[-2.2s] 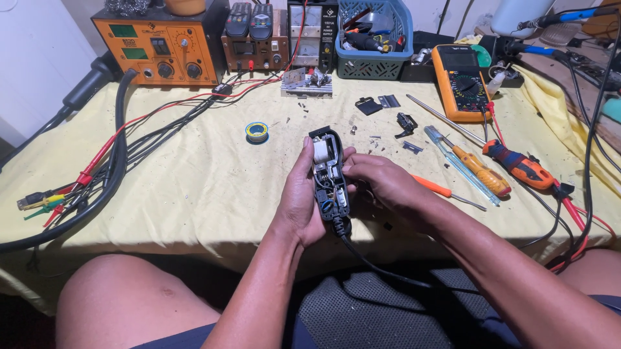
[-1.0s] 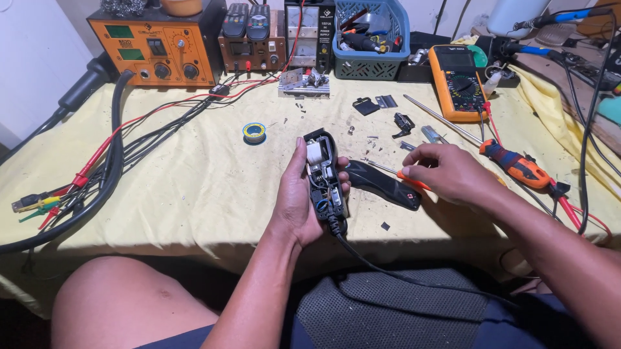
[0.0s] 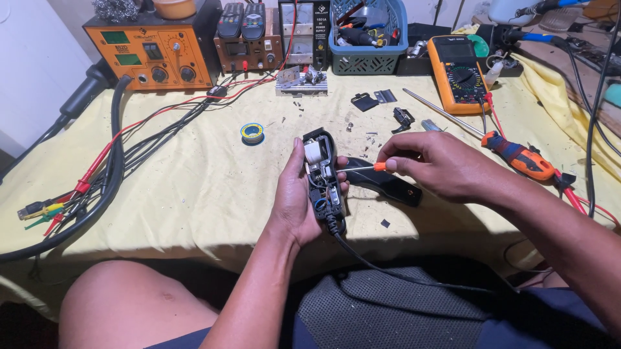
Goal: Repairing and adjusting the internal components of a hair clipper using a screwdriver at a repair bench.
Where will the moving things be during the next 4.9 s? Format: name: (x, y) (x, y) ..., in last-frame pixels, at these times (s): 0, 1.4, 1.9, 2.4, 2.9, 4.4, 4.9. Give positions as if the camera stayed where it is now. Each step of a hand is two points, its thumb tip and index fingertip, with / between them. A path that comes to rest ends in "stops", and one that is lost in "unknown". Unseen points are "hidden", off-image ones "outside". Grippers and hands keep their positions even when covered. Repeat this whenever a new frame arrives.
slim orange double-ended screwdriver: (398, 166) (400, 170) (401, 173) (401, 172) (402, 177) (405, 181) (405, 182)
left hand: (301, 145)/(337, 159) (308, 140)/(346, 155) (306, 142)/(345, 156) (309, 142)/(347, 156) (310, 137)/(348, 154) (317, 139)/(352, 157) (317, 137)/(354, 155)
right hand: (389, 159)/(378, 163) (380, 169)/(367, 171) (378, 174)/(367, 176) (377, 174)/(365, 174) (380, 172)/(369, 188) (381, 180)/(377, 196) (382, 181)/(379, 197)

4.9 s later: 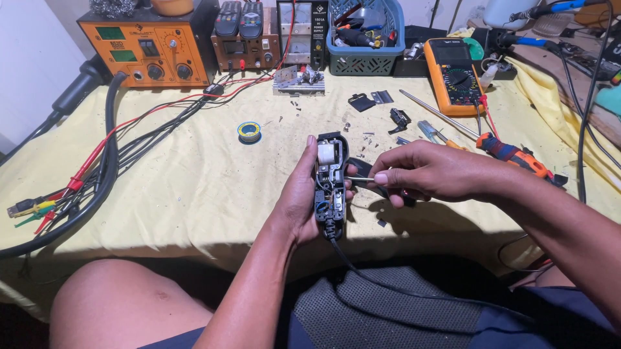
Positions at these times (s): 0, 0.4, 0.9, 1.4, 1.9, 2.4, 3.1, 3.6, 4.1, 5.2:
right hand: (379, 181)/(375, 196) (376, 185)/(370, 191) (377, 182)/(365, 183) (377, 185)/(365, 186) (378, 186)/(366, 189) (377, 183)/(365, 186) (378, 184)/(366, 183) (375, 179)/(364, 185) (376, 178)/(377, 200) (375, 178)/(381, 199)

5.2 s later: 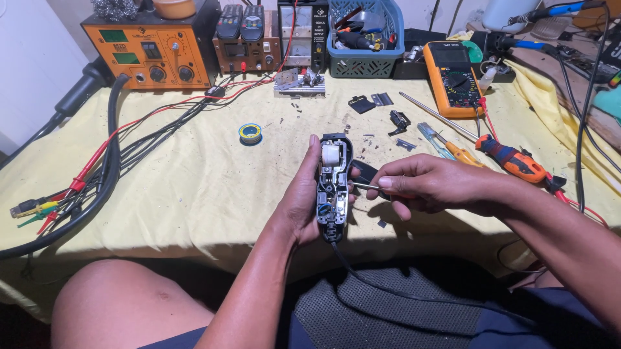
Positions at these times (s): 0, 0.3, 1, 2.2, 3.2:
black corded hair clipper with open housing: (333, 184) (333, 184) (332, 184) (315, 175) (318, 178)
slim orange double-ended screwdriver: (404, 194) (404, 194) (406, 193) (422, 171) (422, 171)
left hand: (317, 143)/(353, 164) (313, 141)/(353, 162) (306, 141)/(350, 157) (285, 152)/(326, 149) (287, 150)/(324, 150)
right hand: (376, 180)/(382, 201) (376, 180)/(384, 201) (380, 182)/(382, 203) (553, 201)/(545, 213) unknown

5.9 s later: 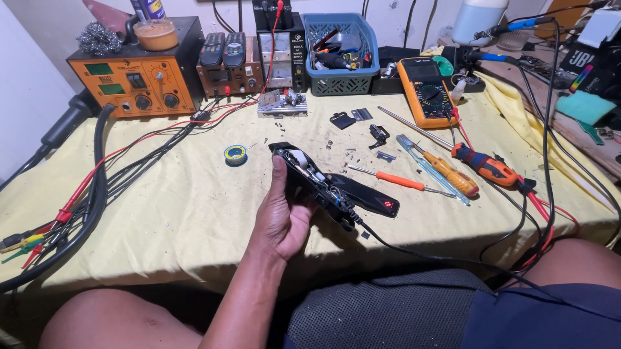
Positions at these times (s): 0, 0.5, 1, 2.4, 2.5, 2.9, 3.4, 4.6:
black corded hair clipper with open housing: (312, 185) (310, 182) (301, 179) (302, 174) (303, 174) (301, 174) (302, 174) (285, 186)
left hand: (280, 154)/(305, 157) (270, 157)/(293, 157) (261, 159)/(284, 153) (263, 155)/(284, 155) (264, 154)/(287, 153) (263, 156)/(284, 155) (265, 154)/(286, 154) (255, 168)/(296, 160)

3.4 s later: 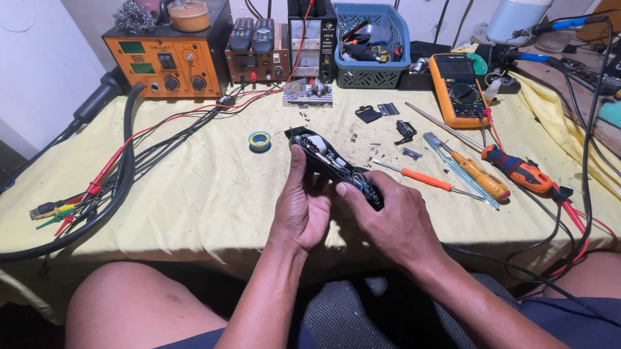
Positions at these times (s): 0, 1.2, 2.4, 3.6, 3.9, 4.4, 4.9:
black corded hair clipper with open housing: (333, 166) (311, 177) (319, 182) stops
slim orange double-ended screwdriver: (427, 179) (428, 173) (395, 174) stops
left hand: (297, 142)/(316, 145) (282, 157)/(323, 151) (292, 154)/(335, 150) stops
right hand: (342, 182)/(355, 186) (422, 168)/(418, 168) (380, 172)/(368, 174) (376, 179)/(370, 173) (374, 175)/(371, 172) stops

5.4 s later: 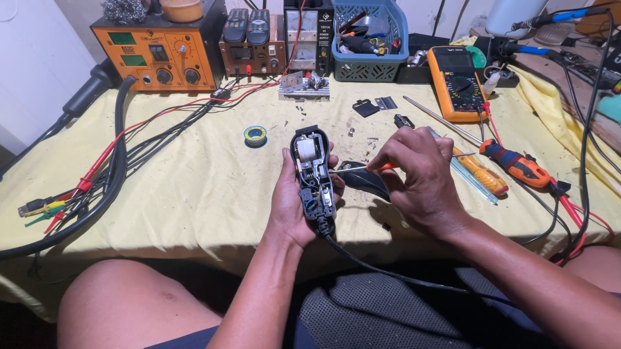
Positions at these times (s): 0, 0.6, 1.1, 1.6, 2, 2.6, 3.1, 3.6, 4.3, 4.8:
black corded hair clipper with open housing: (313, 175) (328, 170) (333, 165) (338, 160) stops
slim orange double-ended screwdriver: (391, 165) (440, 168) (445, 182) (449, 184) stops
left hand: (287, 147)/(331, 142) (295, 148)/(322, 144) (297, 138)/(320, 137) (306, 140)/(317, 137) (306, 141)/(314, 138) (306, 141)/(315, 138) (309, 143)/(312, 136) stops
right hand: (373, 168)/(372, 168) (430, 172)/(426, 160) (431, 176)/(426, 170) (352, 181)/(360, 166) (347, 179)/(354, 166) stops

